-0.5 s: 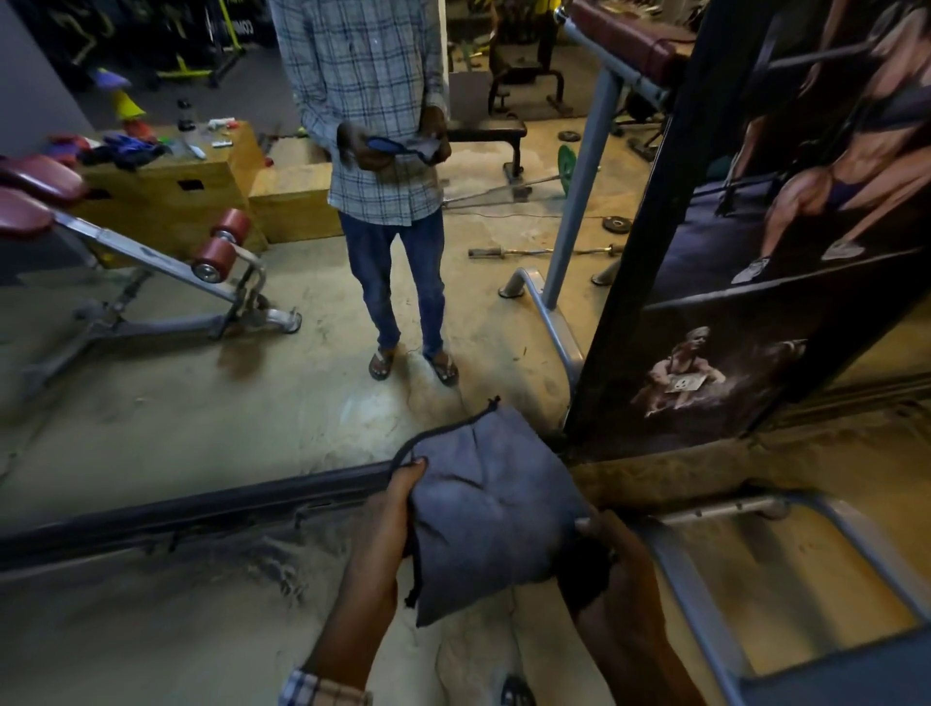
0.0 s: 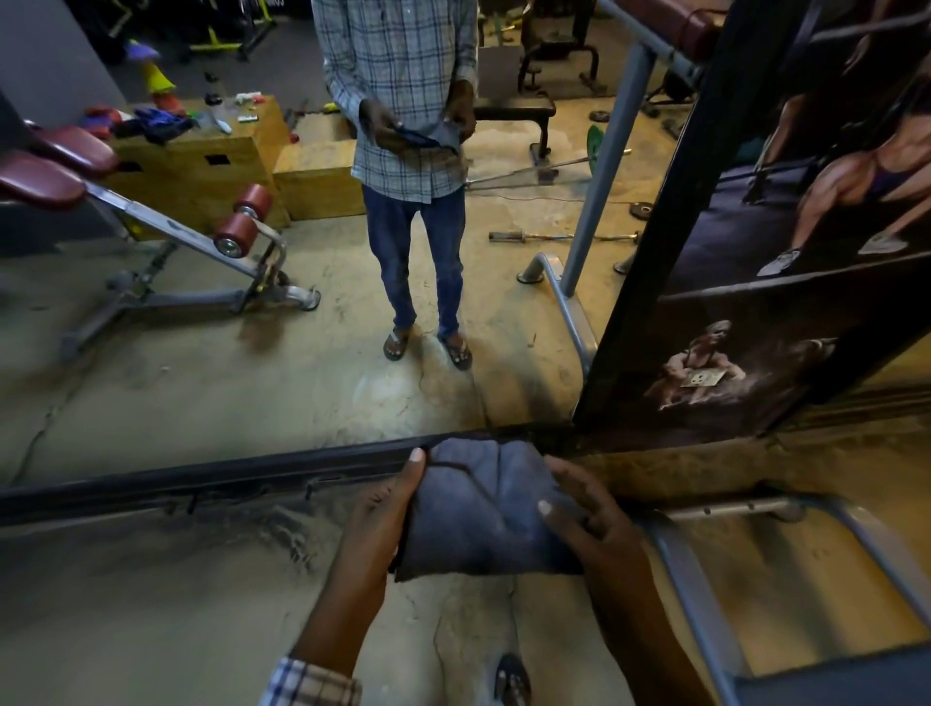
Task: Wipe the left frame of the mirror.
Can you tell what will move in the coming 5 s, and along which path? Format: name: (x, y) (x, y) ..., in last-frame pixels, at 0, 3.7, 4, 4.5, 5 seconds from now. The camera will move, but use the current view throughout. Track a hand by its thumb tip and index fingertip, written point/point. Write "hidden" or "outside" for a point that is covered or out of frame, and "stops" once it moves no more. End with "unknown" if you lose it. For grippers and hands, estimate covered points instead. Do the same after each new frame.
grey-blue microfiber cloth: (484, 509) outside outside outside outside
left hand: (423, 452)/(439, 472) outside outside outside outside
right hand: (539, 511)/(539, 470) outside outside outside outside

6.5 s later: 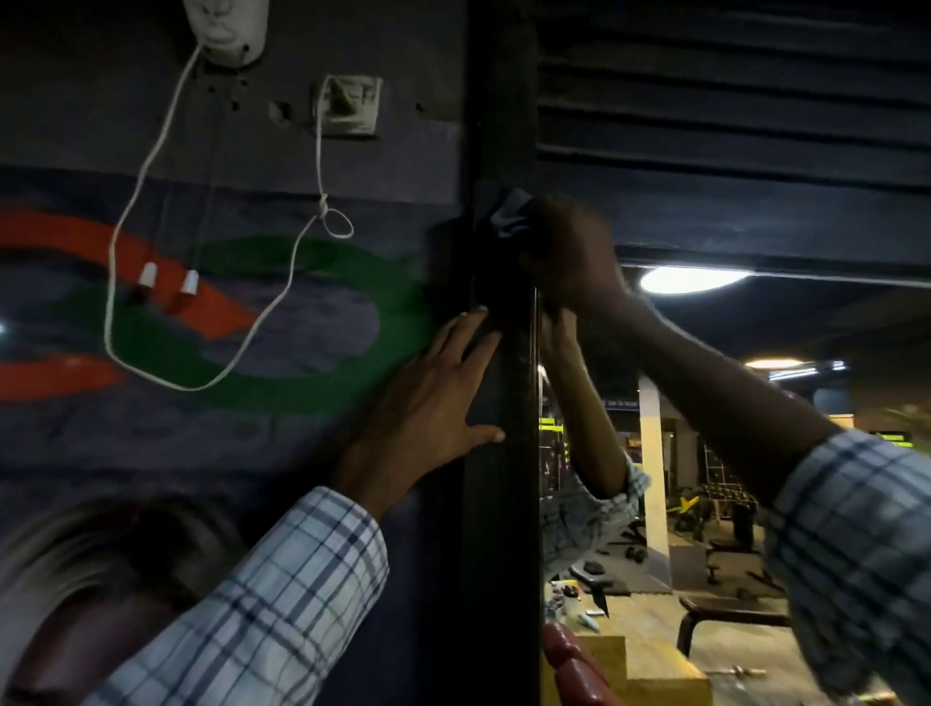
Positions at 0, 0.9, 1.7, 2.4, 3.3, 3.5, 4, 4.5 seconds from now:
grey-blue microfiber cloth: (511, 218) (494, 231) (480, 300) (529, 288) (499, 342) (477, 411) (471, 454) (523, 396)
left hand: (506, 430)/(496, 321) (505, 429)/(498, 326) (504, 499)/(492, 372) (503, 565)/(489, 424) (500, 651)/(484, 489) (493, 678)/(480, 512) outside/(478, 537) outside/(476, 577)
right hand: (521, 256)/(524, 227) (492, 248)/(486, 226) (500, 320)/(475, 300) (542, 313)/(530, 281) (523, 367)/(511, 332) (507, 446)/(474, 414) (495, 485)/(466, 452) (527, 436)/(529, 398)

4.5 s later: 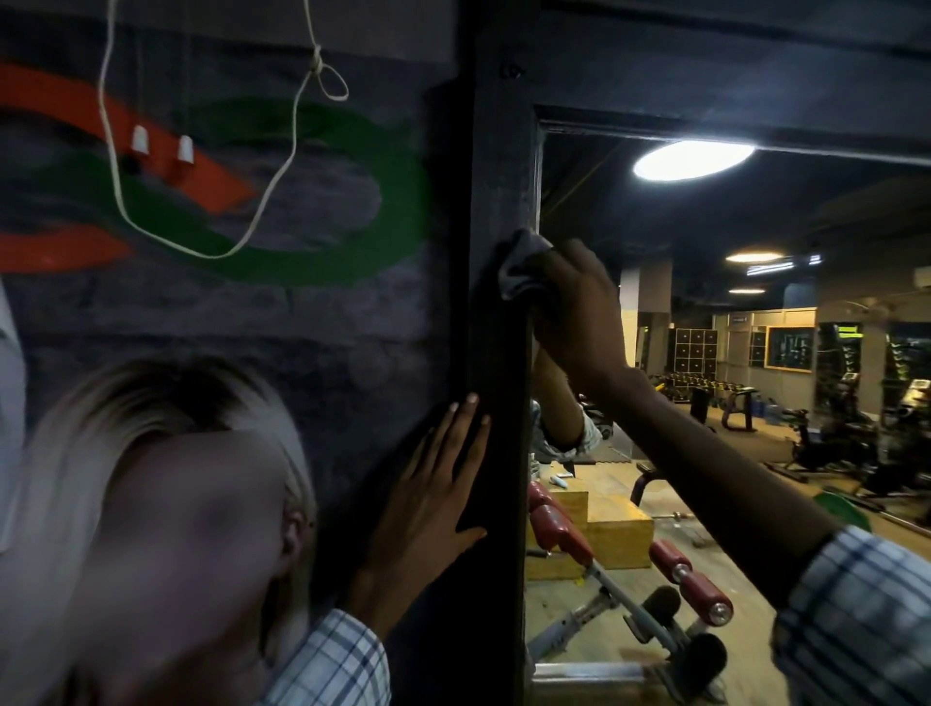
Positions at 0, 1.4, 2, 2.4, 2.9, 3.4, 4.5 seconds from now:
grey-blue microfiber cloth: (522, 265) (478, 419) (469, 497) (492, 502) (499, 590) outside outside
left hand: (492, 538)/(480, 414) (467, 640)/(467, 527) (470, 689)/(459, 574) (465, 694)/(461, 593) outside/(468, 680) outside outside
right hand: (525, 300)/(527, 267) (489, 444)/(473, 416) (482, 517)/(463, 487) (504, 528)/(492, 499) (502, 619)/(496, 586) outside outside

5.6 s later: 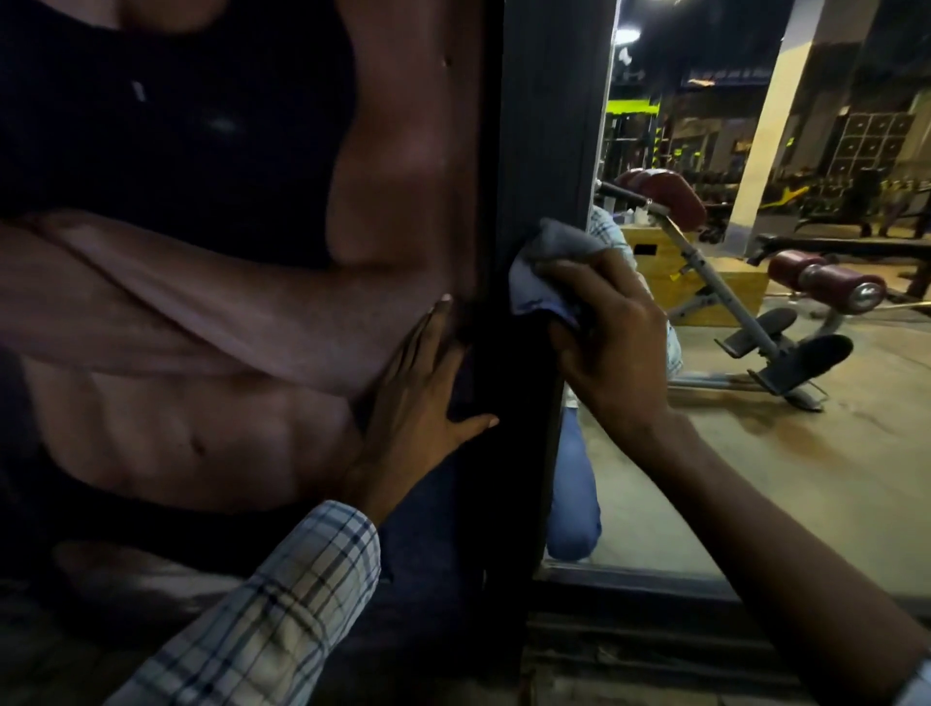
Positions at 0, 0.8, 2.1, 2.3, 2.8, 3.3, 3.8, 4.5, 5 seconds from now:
grey-blue microfiber cloth: (550, 272) (538, 416) (500, 570) (502, 592) (536, 624) (557, 661) (560, 676) (587, 672) (579, 671)
left hand: (496, 418)/(465, 323) (491, 519)/(472, 444) (467, 591)/(461, 530) (459, 582)/(467, 534) (465, 604)/(475, 590) (545, 657)/(539, 636) (554, 654)/(553, 645) (527, 651)/(518, 622) (557, 656)/(552, 630)
right hand: (551, 315)/(546, 271) (532, 447)/(532, 409) (503, 597)/(499, 559) (504, 626)/(499, 583) (530, 645)/(531, 623) (563, 661)/(548, 642) (577, 665)/(552, 666) (583, 662)/(584, 646) (584, 673)/(592, 648)

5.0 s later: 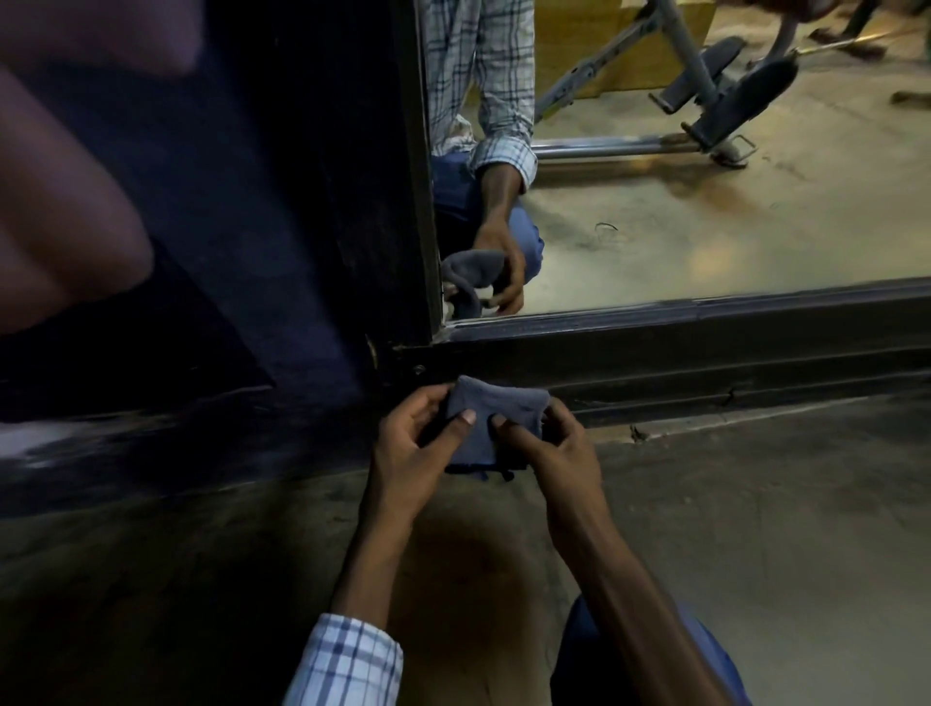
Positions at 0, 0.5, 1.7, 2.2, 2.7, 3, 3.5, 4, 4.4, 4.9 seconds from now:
grey-blue microfiber cloth: (495, 424) (526, 417) (637, 318) (678, 319) (753, 306) (790, 302) (845, 298) (888, 294) (905, 293) outside
left hand: (469, 415)/(460, 389) (461, 409)/(452, 370) (483, 386)/(492, 331) (578, 354)/(608, 301) (612, 362)/(665, 307) (663, 339)/(706, 278) (678, 363)/(722, 305) (740, 344)/(771, 301) (762, 340)/(786, 291) (812, 339)/(833, 287)
right hand: (500, 425)/(509, 401) (534, 415)/(541, 399) (621, 343)/(643, 319) (680, 350)/(688, 318) (750, 327)/(764, 303) (783, 315)/(802, 297) (832, 316)/(847, 296) (870, 305)/(890, 286) (904, 312)/(921, 285) outside

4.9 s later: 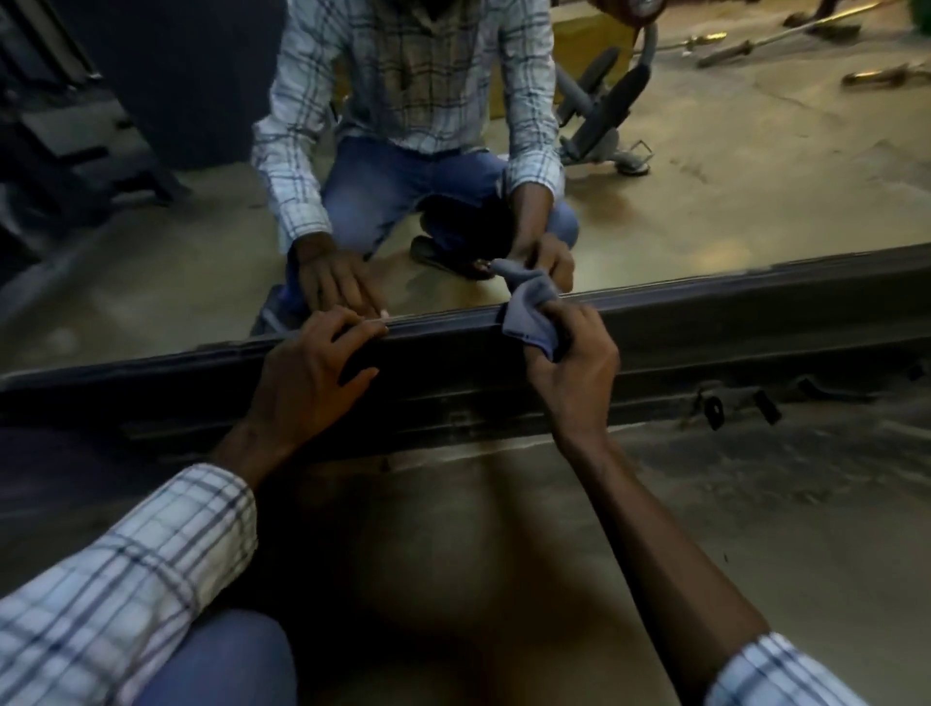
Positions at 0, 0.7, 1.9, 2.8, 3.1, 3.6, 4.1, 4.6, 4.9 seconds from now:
grey-blue microfiber cloth: (531, 314) (546, 321) (702, 320) outside outside outside outside outside outside
left hand: (371, 375)/(376, 322) (466, 386)/(462, 328) (617, 339)/(614, 290) (825, 334)/(826, 274) (856, 333)/(860, 270) (869, 324)/(864, 264) (852, 333)/(858, 271) (885, 323)/(877, 269) outside
right hand: (532, 339)/(543, 310) (554, 336)/(559, 313) (703, 345)/(711, 301) outside outside outside outside outside outside

